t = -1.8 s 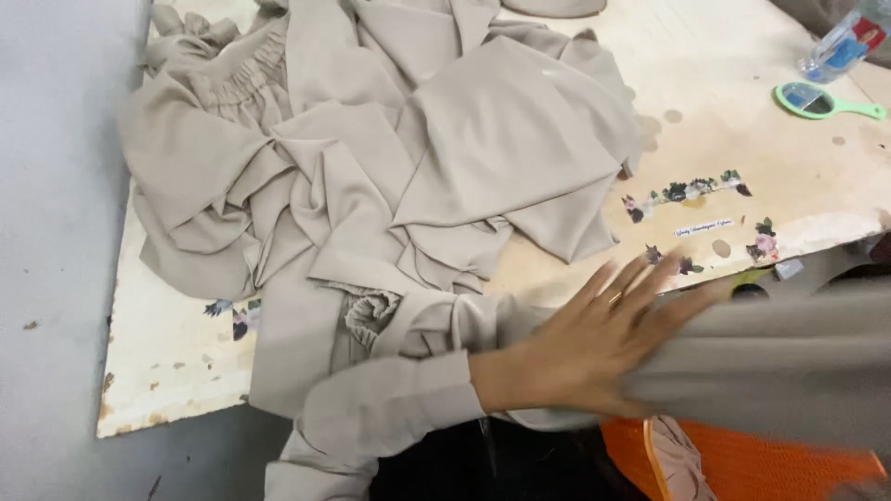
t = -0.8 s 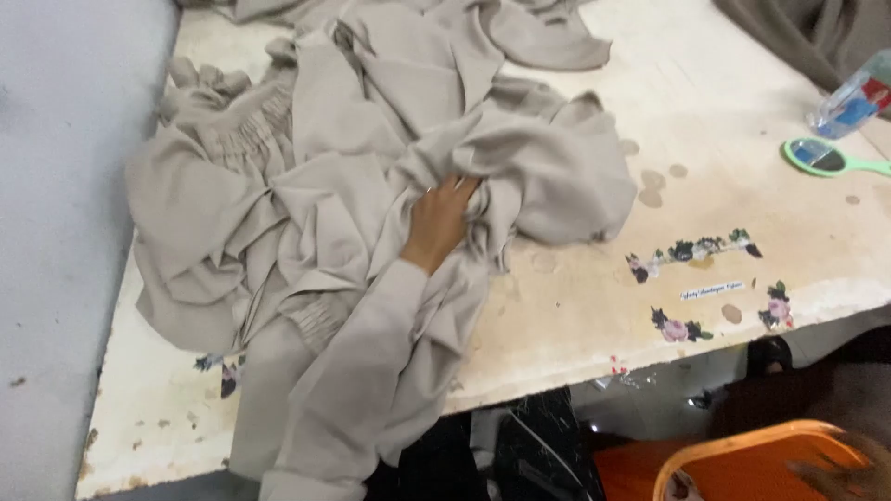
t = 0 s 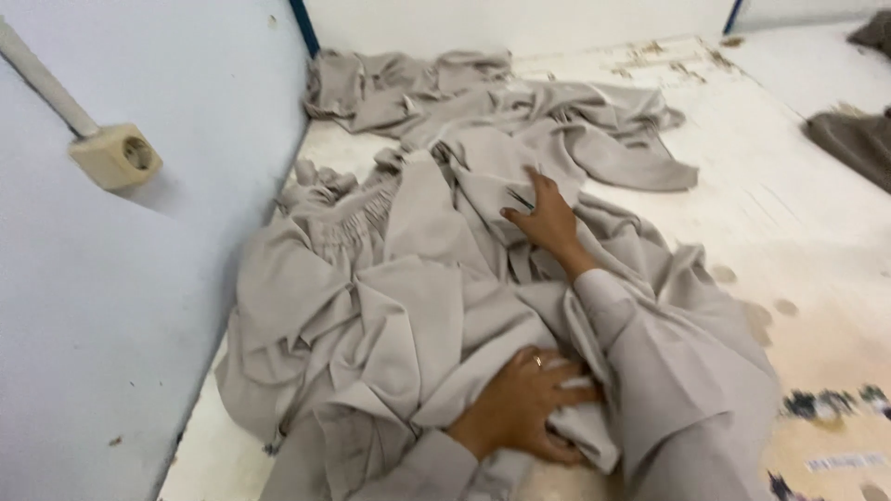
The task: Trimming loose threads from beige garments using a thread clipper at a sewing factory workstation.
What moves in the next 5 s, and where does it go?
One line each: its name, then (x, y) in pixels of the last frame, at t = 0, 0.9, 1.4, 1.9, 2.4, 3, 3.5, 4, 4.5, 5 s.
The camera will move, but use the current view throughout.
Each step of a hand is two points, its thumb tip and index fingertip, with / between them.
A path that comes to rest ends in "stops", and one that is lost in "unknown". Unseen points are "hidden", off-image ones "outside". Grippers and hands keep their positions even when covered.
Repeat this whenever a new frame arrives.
teal and black thread clipper: hidden (535, 238) (550, 236) (536, 246) (520, 239) (497, 355) (541, 314) (534, 337) (539, 347) (510, 322)
beige garment with elastic cuffs: (571, 327) (544, 332) (543, 352) (533, 346) (527, 346) (522, 364) (538, 353) (535, 366) (520, 366) (519, 370)
left hand: (578, 463)/(601, 395) (446, 281)/(463, 274) (497, 330)/(472, 278) (481, 309)/(471, 279) (499, 327)/(499, 299) (486, 321)/(468, 286) (489, 312)/(487, 316) (483, 322)/(472, 335) (484, 327)/(479, 336) (476, 321)/(476, 336)
right hand: (503, 211)/(526, 167) (502, 244)/(509, 228) (511, 247)/(538, 200) (521, 255)/(527, 243) (490, 245)/(505, 230) (476, 383)/(464, 375) (507, 310)/(522, 272) (511, 339)/(505, 319) (507, 330)/(507, 325) (500, 327)/(511, 309)

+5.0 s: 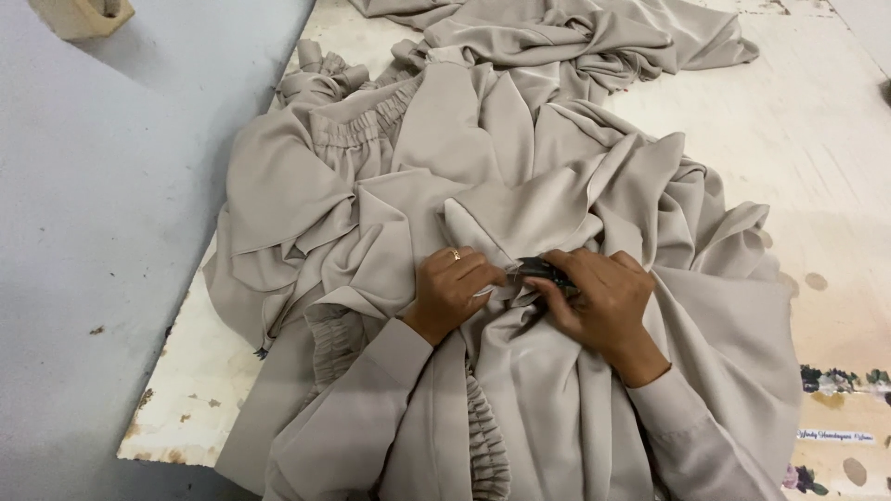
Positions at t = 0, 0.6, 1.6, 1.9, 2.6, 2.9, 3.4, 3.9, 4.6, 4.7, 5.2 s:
teal and black thread clipper: (543, 271) (548, 306) (552, 270) (559, 272) (609, 281) (573, 265) (567, 265) (559, 271) (628, 262) (655, 254) (585, 259)
left hand: (503, 264)/(498, 280) (510, 267)/(503, 283) (512, 267)/(500, 283) (512, 267)/(502, 281) (502, 246)/(503, 215) (498, 244)/(495, 210) (509, 260)/(512, 218) (509, 264)/(517, 217) (519, 266)/(520, 217) (504, 254)/(505, 209) (505, 257)/(503, 212)
right hand: (531, 276)/(546, 257) (540, 286)/(533, 268) (539, 271)/(547, 258) (542, 273)/(551, 256) (581, 260)/(580, 255) (550, 270)/(575, 248) (553, 267)/(570, 258) (548, 272)/(568, 261) (590, 254)/(588, 251) (621, 242)/(620, 251) (562, 258)/(591, 240)

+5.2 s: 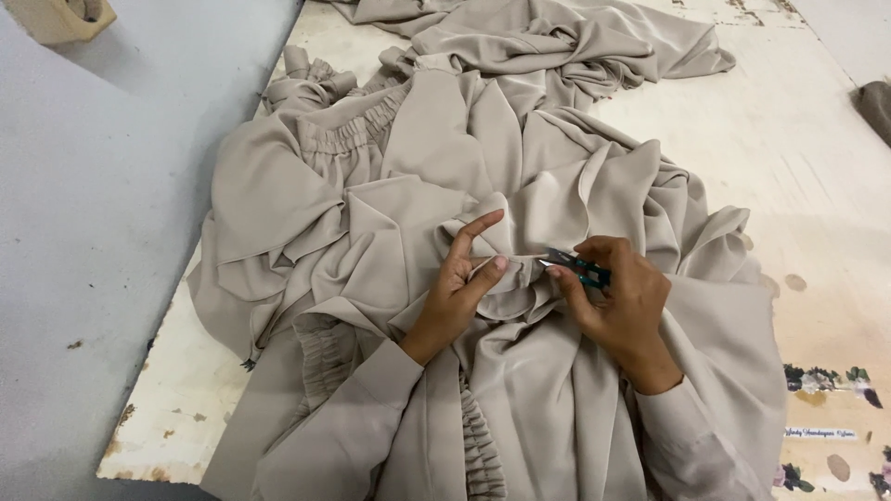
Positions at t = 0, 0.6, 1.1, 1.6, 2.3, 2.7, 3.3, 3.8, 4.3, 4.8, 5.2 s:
teal and black thread clipper: (576, 266) (597, 276) (574, 264) (562, 267) (554, 270) (543, 273) (567, 288) (630, 265) (613, 268) (582, 263) (560, 264)
left hand: (498, 264)/(495, 219) (512, 273)/(497, 217) (492, 255)/(490, 218) (493, 263)/(494, 225) (495, 267)/(500, 225) (501, 270)/(509, 224) (515, 282)/(512, 225) (494, 259)/(496, 249) (541, 292)/(498, 264) (525, 289)/(488, 251) (526, 297)/(492, 256)
right hand: (554, 265)/(582, 247) (556, 274)/(558, 261) (559, 267)/(571, 243) (558, 269)/(563, 252) (556, 271)/(559, 262) (553, 272)/(552, 265) (540, 289)/(548, 257) (589, 260)/(591, 244) (571, 265)/(579, 240) (567, 262)/(575, 242) (561, 265)/(564, 255)

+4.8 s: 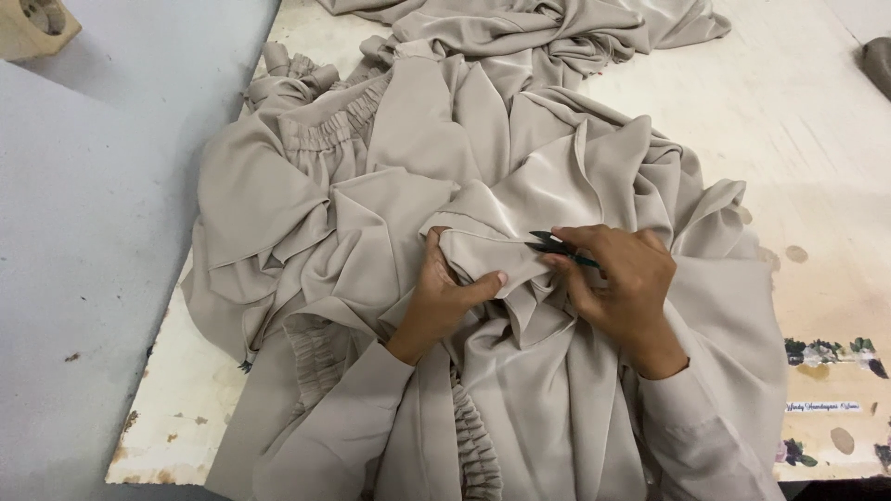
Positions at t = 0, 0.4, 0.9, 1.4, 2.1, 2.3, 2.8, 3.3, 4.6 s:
teal and black thread clipper: (562, 249) (541, 251) (551, 249) (662, 247) (570, 248) (556, 254) (548, 257) (537, 259) (531, 255)
left hand: (507, 278)/(469, 242) (510, 286)/(474, 247) (507, 285)/(469, 248) (509, 288)/(470, 248) (495, 276)/(457, 240) (497, 281)/(457, 241) (494, 291)/(463, 249) (486, 294)/(460, 250) (495, 305)/(466, 246)
right hand: (547, 249)/(554, 228) (541, 253)/(544, 243) (545, 252)/(553, 238) (639, 227)/(632, 225) (549, 255)/(566, 231) (540, 259)/(550, 233) (539, 261)/(546, 239) (543, 260)/(544, 248) (556, 256)/(543, 249)

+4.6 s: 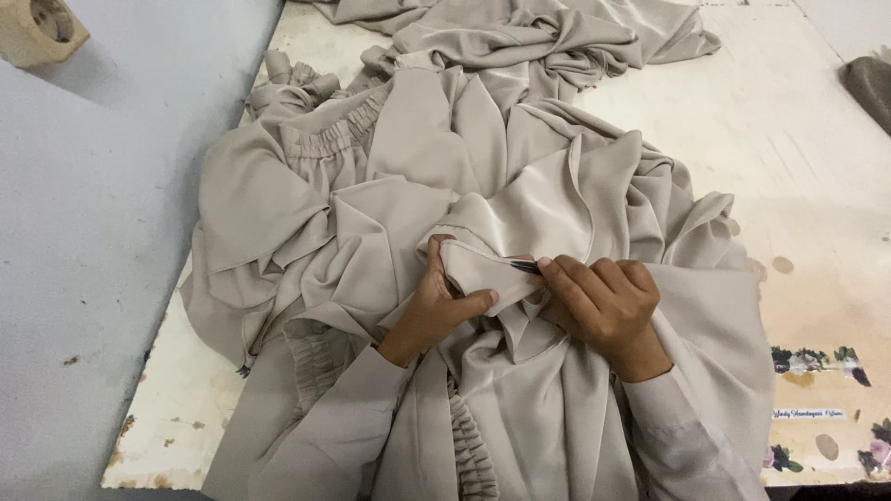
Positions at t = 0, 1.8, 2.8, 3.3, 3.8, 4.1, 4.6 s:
teal and black thread clipper: (528, 266) hidden (803, 472) (767, 464) (658, 449) (617, 431) (611, 425)
beige garment with elastic cuffs: (526, 313) (601, 308) (579, 387) (558, 375) (545, 376) (536, 374) (525, 377)
left hand: (493, 314)/(464, 256) (173, 81)/(196, 84) (524, 330)/(537, 321) (571, 390)/(527, 375) (581, 386)/(549, 351) (571, 374)/(533, 351) (567, 383)/(529, 357)
right hand: (552, 268)/(540, 260) outside (735, 436)/(756, 422) (712, 417)/(729, 415) (629, 436)/(661, 424) (592, 426)/(612, 410) (590, 419)/(601, 402)

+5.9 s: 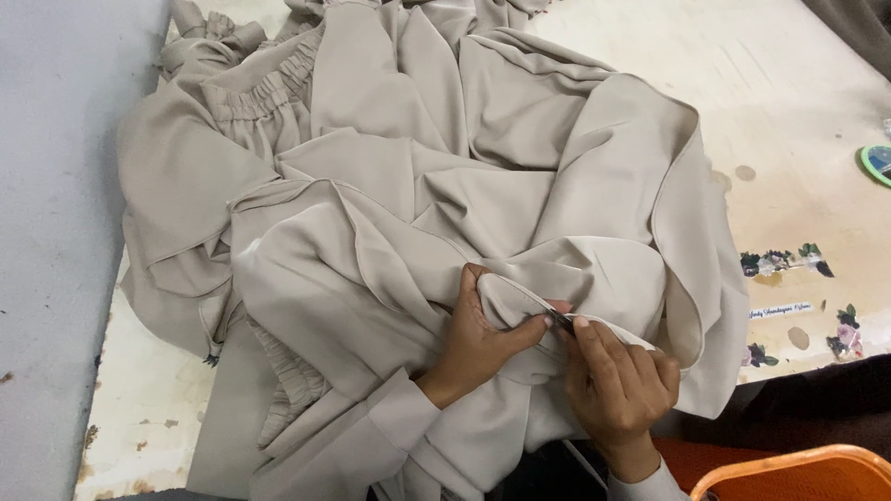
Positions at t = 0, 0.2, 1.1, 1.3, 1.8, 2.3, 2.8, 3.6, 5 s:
teal and black thread clipper: (561, 320) (562, 320) (554, 317) (554, 319) (552, 319) (643, 341) (621, 329) (576, 320) (584, 333)
beige garment with elastic cuffs: (501, 306) (502, 306) (506, 310) (504, 310) (504, 310) (513, 312) (527, 307) (517, 316) (524, 316)
left hand: (550, 315)/(511, 287) (550, 314)/(508, 291) (552, 324)/(505, 308) (550, 327)/(508, 307) (547, 329)/(507, 308) (553, 323)/(518, 329) (558, 320)/(512, 312) (559, 329)/(515, 322) (563, 335)/(543, 291)
right hand: (581, 329)/(579, 319) (582, 328)/(580, 320) (568, 326)/(571, 319) (569, 324)/(571, 318) (565, 322)/(563, 319) (620, 335)/(612, 320) (595, 329)/(613, 311) (601, 323)/(590, 313) (608, 336)/(600, 324)

